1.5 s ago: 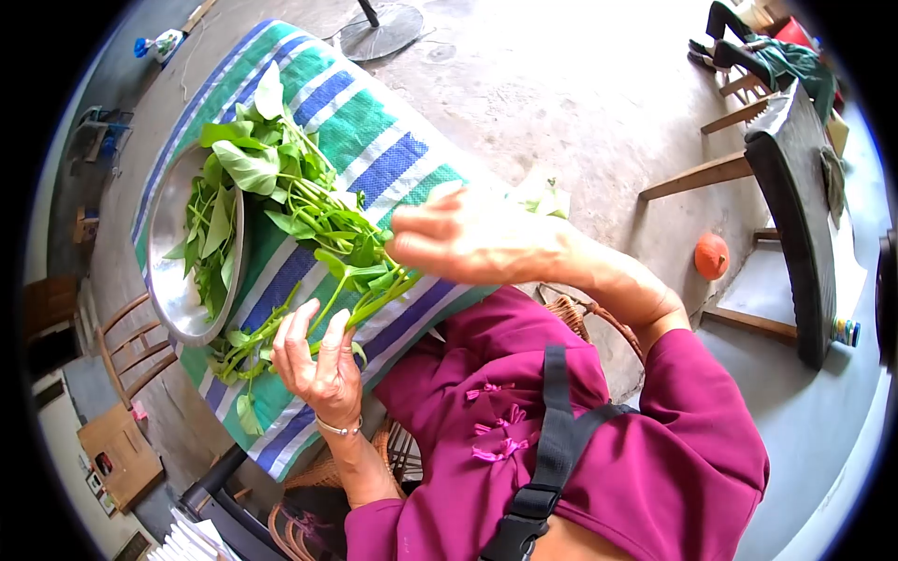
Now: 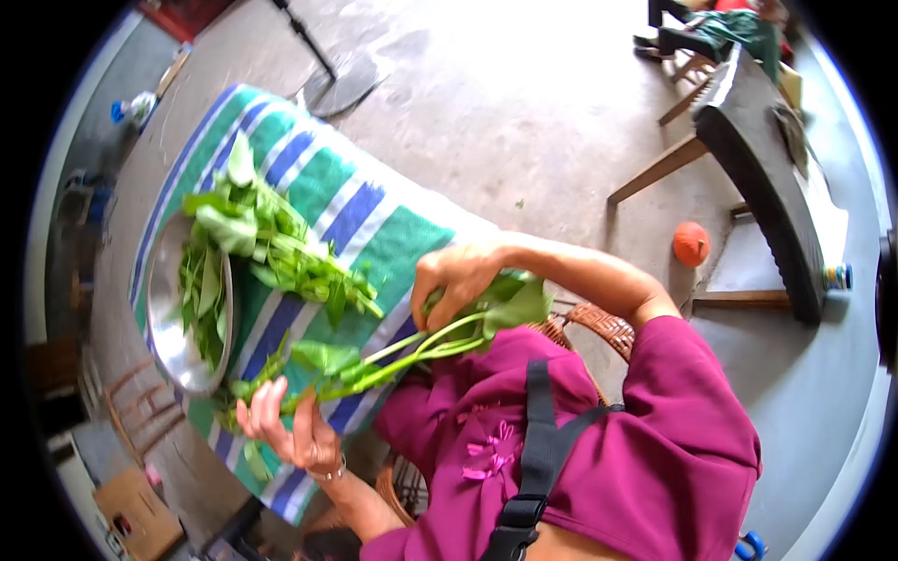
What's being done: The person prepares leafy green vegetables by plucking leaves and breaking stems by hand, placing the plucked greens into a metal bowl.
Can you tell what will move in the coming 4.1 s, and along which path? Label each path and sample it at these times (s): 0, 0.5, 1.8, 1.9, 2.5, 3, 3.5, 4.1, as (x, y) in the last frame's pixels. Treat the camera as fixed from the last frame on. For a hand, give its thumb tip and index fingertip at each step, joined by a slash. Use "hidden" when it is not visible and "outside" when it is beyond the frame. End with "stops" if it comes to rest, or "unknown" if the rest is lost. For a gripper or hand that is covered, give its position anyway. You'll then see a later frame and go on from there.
thick green leafy stalk: (379, 372) (404, 349) (391, 360) (388, 355) (383, 335) (381, 348) (358, 342) (349, 345)
handful of green leaves: (470, 297) (496, 311) (480, 319) (483, 314) (485, 202) (436, 239) (395, 338) (384, 328)
left hand: (307, 394)/(304, 387) (317, 383)/(308, 374) (336, 388)/(328, 380) (322, 385)/(322, 378) (320, 381)/(315, 372) (319, 375)/(313, 368) (317, 370)/(311, 364) (328, 362)/(320, 358)
right hand: (435, 334)/(427, 333) (459, 338)/(453, 334) (456, 324)/(448, 322) (458, 319)/(449, 320) (472, 172)/(463, 173) (476, 257)/(464, 259) (431, 369)/(418, 368) (422, 362)/(401, 359)

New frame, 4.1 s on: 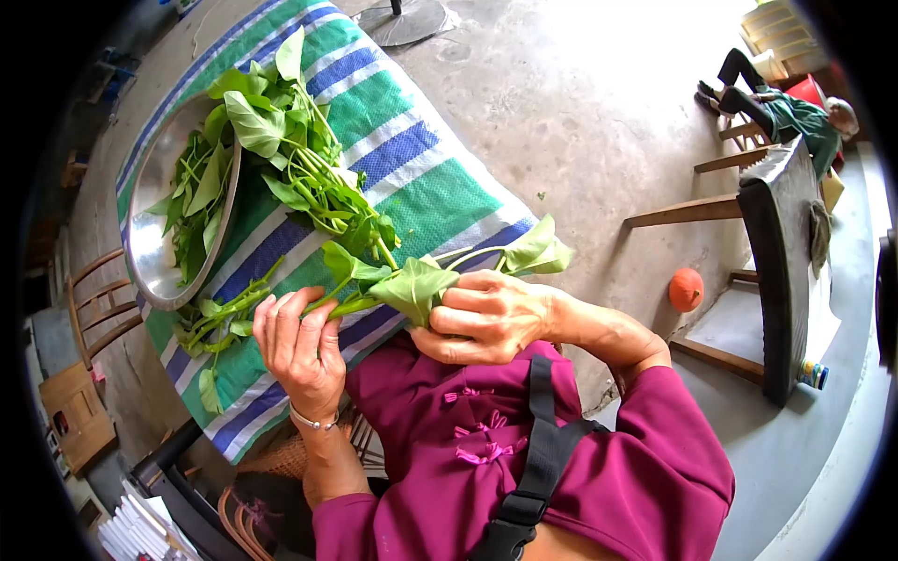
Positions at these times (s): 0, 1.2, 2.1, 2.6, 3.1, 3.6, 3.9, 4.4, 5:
thick green leafy stalk: (370, 299) (374, 308) (446, 266) (437, 269) (435, 265) (424, 255) (389, 247) (347, 236) (347, 227)
handful of green leaves: (418, 290) (424, 302) (398, 329) (393, 331) (392, 330) (377, 323) (379, 324) (397, 280) (385, 308)
left hand: (337, 311)/(329, 305) (333, 326)/(328, 315) (348, 311)/(388, 314) (384, 335)/(377, 327) (366, 323)/(379, 325) (341, 311)/(359, 307) (310, 312)/(330, 311) (315, 315)/(310, 305) (331, 304)/(330, 296)
right hand: (449, 340)/(431, 332) (451, 351)/(439, 345) (432, 376)/(415, 373) (428, 372)/(412, 369) (435, 371)/(411, 361) (430, 364)/(408, 360) (421, 336)/(413, 335) (411, 294)/(404, 269) (380, 291)/(358, 265)

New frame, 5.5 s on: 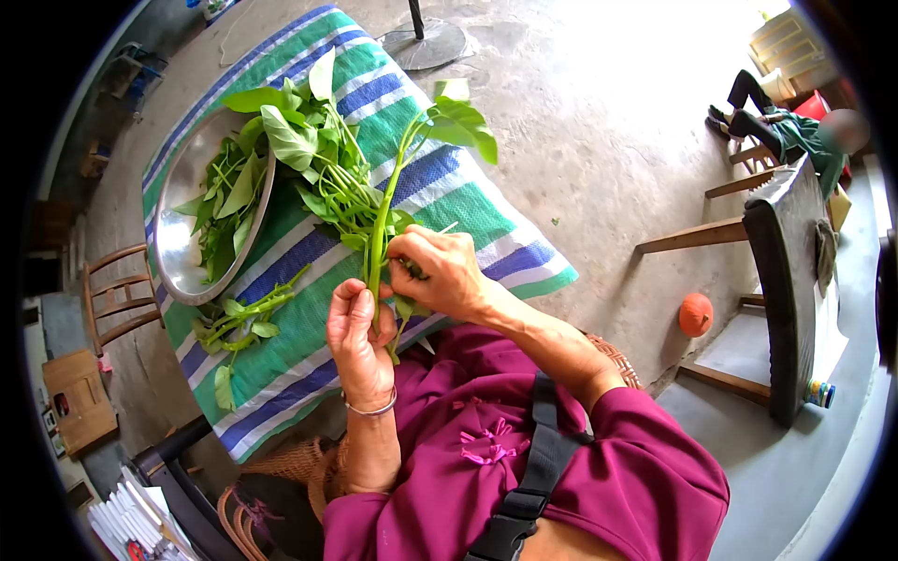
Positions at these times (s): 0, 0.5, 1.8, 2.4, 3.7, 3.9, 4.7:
thick green leafy stalk: (380, 227) (365, 216) (280, 262) (371, 301) (415, 271) (421, 275) (408, 248)
handful of green leaves: (411, 288) (419, 292) (381, 209) (198, 240) hidden hidden hidden
left hand: (363, 292)/(361, 284) (356, 295)/(356, 281) (300, 322)/(301, 299) (368, 333)/(372, 312) (399, 318)/(394, 293) (401, 318)/(387, 287) (379, 327)/(372, 307)
right hand: (397, 267)/(395, 255) (409, 257)/(403, 244) (382, 144)/(376, 144) (199, 239)/(187, 214) (448, 281)/(441, 263) (457, 283)/(461, 270) (456, 325)/(441, 305)

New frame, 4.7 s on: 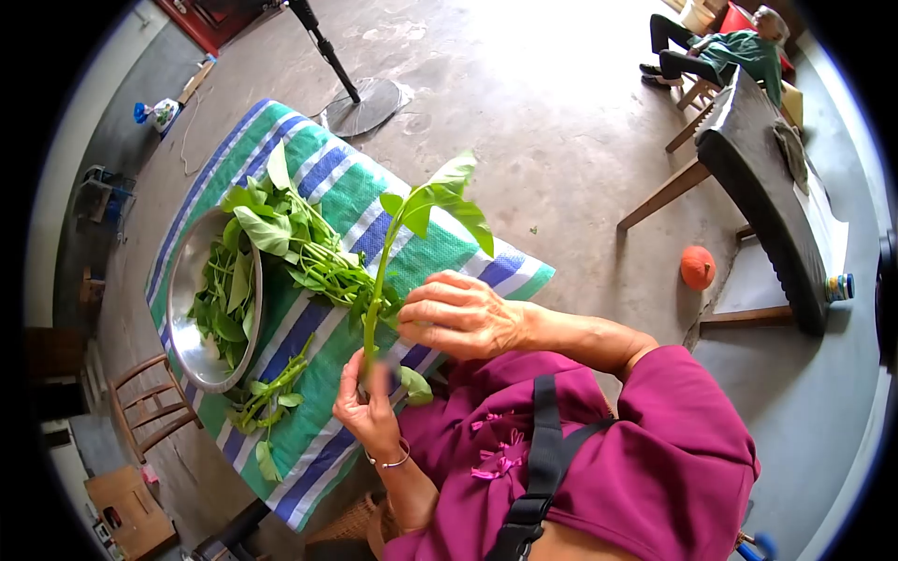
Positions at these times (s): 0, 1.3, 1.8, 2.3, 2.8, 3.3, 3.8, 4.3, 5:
thick green leafy stalk: (377, 292) (394, 315) (390, 316) (382, 320) (383, 319) (390, 318) (388, 322) (388, 321) (386, 332)
handful of green leaves: (442, 203) (473, 216) (465, 253) (461, 251) (459, 248) (496, 181) (462, 234) (484, 246) (491, 262)
left hand: (376, 364)/(367, 350) (353, 374)/(344, 361) (349, 379)/(338, 367) (344, 383)/(334, 370) (348, 379)/(336, 366) (355, 371)/(346, 358) (356, 368)/(345, 353) (367, 370)/(357, 357) (352, 380)/(340, 368)
right hand: (431, 342)/(411, 328) (449, 282)/(440, 270) (473, 273)/(462, 266) (463, 258)/(459, 247) (463, 253)/(461, 249) (490, 172)/(485, 168) (437, 296)/(445, 288) (480, 175)/(470, 179) (455, 278)/(449, 271)

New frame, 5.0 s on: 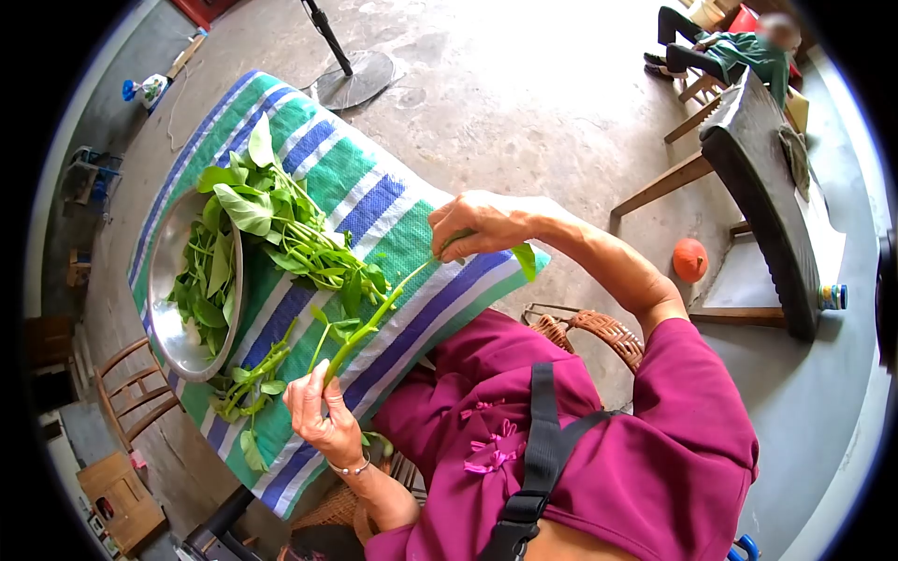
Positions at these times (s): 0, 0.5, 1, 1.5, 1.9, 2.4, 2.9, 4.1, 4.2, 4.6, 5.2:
thick green leafy stalk: (373, 323) (364, 330) (359, 352) (346, 365) (221, 415) (212, 457) (204, 440) (229, 399) stops
handful of green leaves: (488, 250) (474, 241) (468, 273) (468, 325) (469, 244) (202, 226) (207, 299) (199, 304) stops
left hand: (336, 374)/(324, 361) (341, 372)/(335, 359) (338, 378)/(331, 365) (341, 380)/(331, 368) (275, 407)/(263, 394) (247, 429)/(238, 421) (244, 411)/(238, 400) (261, 421)/(250, 413) (261, 426)/(250, 417) (255, 407)/(230, 403) (323, 271)/(307, 273)
right hand: (449, 265)/(442, 257) (442, 217)/(436, 215) (419, 299)/(411, 298) (430, 323)/(428, 325) (440, 191)/(435, 207) (152, 184)/(147, 189) (188, 284)/(177, 275) unknown

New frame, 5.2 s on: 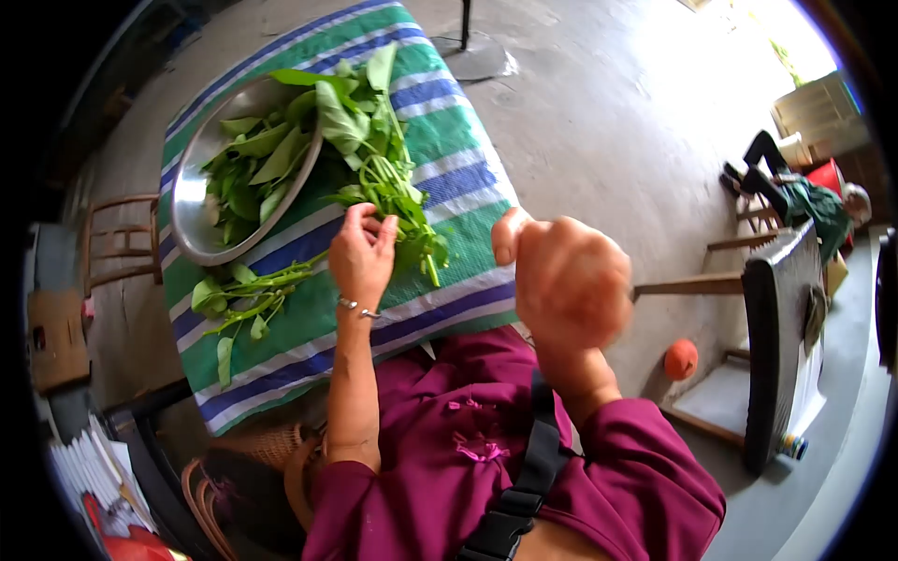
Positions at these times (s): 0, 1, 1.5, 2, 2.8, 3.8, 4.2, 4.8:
green stalk with long pointed leaves: (376, 189) (376, 189) (383, 177) (387, 156) (358, 166) (408, 232) (461, 247) (543, 305)
left hand: (394, 218)/(374, 212) (391, 215)/(378, 199) (411, 209)/(368, 184) (402, 201)/(395, 187) (316, 261)/(280, 201) (324, 323)/(301, 273) (374, 302)/(355, 261) (433, 312)/(433, 305)
right hand: (625, 282)/(562, 309) (463, 221)/(458, 205) (459, 235)/(453, 216) (471, 236)/(471, 214) (419, 205)/(414, 181) (469, 206)/(459, 194) (573, 247)/(546, 254) (594, 303)/(576, 291)

